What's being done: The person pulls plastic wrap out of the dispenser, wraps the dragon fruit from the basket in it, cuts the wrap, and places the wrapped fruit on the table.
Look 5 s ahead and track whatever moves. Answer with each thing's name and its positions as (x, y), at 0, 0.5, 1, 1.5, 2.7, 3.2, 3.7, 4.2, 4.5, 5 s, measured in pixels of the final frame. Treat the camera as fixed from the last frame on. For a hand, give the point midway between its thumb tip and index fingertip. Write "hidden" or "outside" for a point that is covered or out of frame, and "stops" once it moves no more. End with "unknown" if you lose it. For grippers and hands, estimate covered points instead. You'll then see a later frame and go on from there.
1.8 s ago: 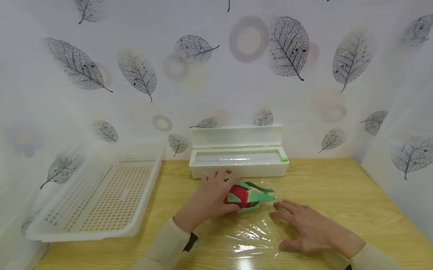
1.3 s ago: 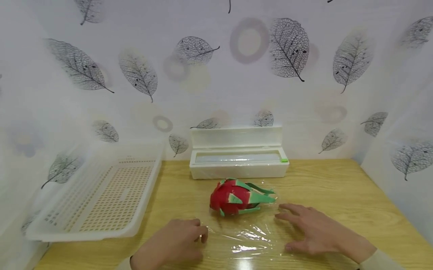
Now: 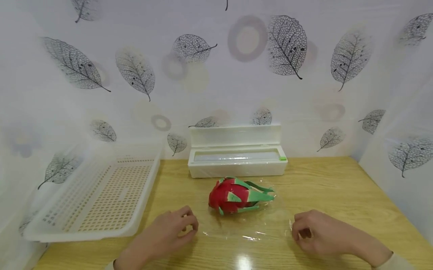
clear plastic wrap sheet: (243, 214) (242, 204) (241, 196) (241, 191) (244, 191) stops
left hand: (195, 233) (193, 219) (194, 201) (196, 195) (207, 198) (205, 188) (205, 187) (206, 187) (208, 189) (212, 191)
right hand: (298, 244) (300, 220) (291, 195) (287, 192) (296, 197) (292, 190) (292, 193) (291, 193) (280, 189) (281, 197)

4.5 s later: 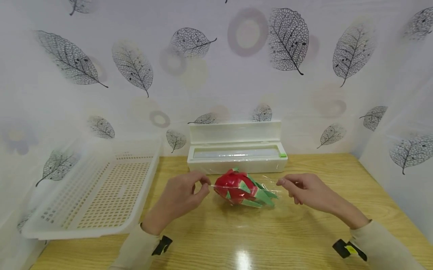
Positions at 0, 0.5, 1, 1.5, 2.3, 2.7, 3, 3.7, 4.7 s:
left hand: (208, 186) (212, 189) (212, 187) (207, 189) (207, 179) (210, 177) (216, 174) (220, 171) (226, 189)
right hand: (279, 186) (280, 195) (281, 200) (286, 198) (281, 187) (272, 179) (263, 177) (260, 183) (272, 182)

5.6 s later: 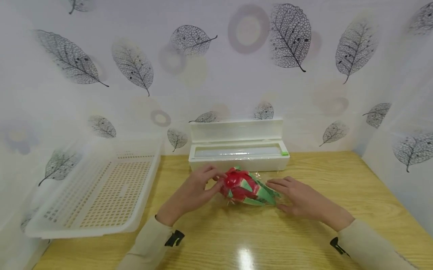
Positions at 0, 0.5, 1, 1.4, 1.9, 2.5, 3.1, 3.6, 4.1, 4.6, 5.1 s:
clear plastic wrap sheet: (247, 184) (248, 185) (256, 183) stops
left hand: (224, 182) (225, 180) (242, 163) (262, 156) (282, 159) (281, 159) (281, 158) (281, 159) stops
right hand: (272, 195) (274, 192) (287, 162) (283, 153) stops

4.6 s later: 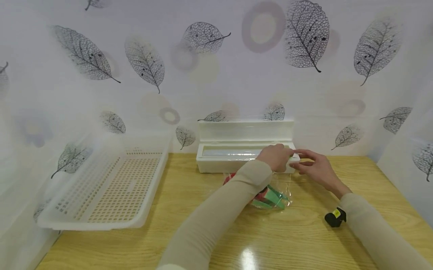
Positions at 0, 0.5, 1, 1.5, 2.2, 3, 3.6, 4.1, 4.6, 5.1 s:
left hand: (289, 161) (288, 161) (288, 160) (285, 160) (281, 161) (279, 158) (278, 156) (277, 157) (276, 158) (272, 158)
right hand: (293, 158) (293, 158) (293, 158) (293, 158) (297, 157) (285, 159) stops

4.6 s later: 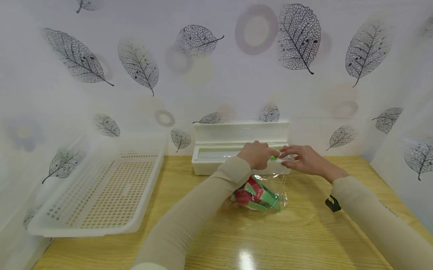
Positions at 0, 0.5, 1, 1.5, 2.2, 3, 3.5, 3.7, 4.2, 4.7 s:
small green cutter slider: (273, 158) (270, 158) (268, 158) (269, 157) (270, 159) (268, 160) (266, 159) stops

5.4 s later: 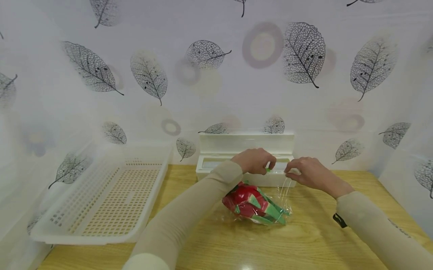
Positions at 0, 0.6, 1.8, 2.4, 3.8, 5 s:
small green cutter slider: (268, 170) (266, 170) (264, 170) (262, 170) (260, 169) (258, 171)
left hand: (268, 171) (266, 171) (263, 172) (262, 171) (259, 170) (257, 172)

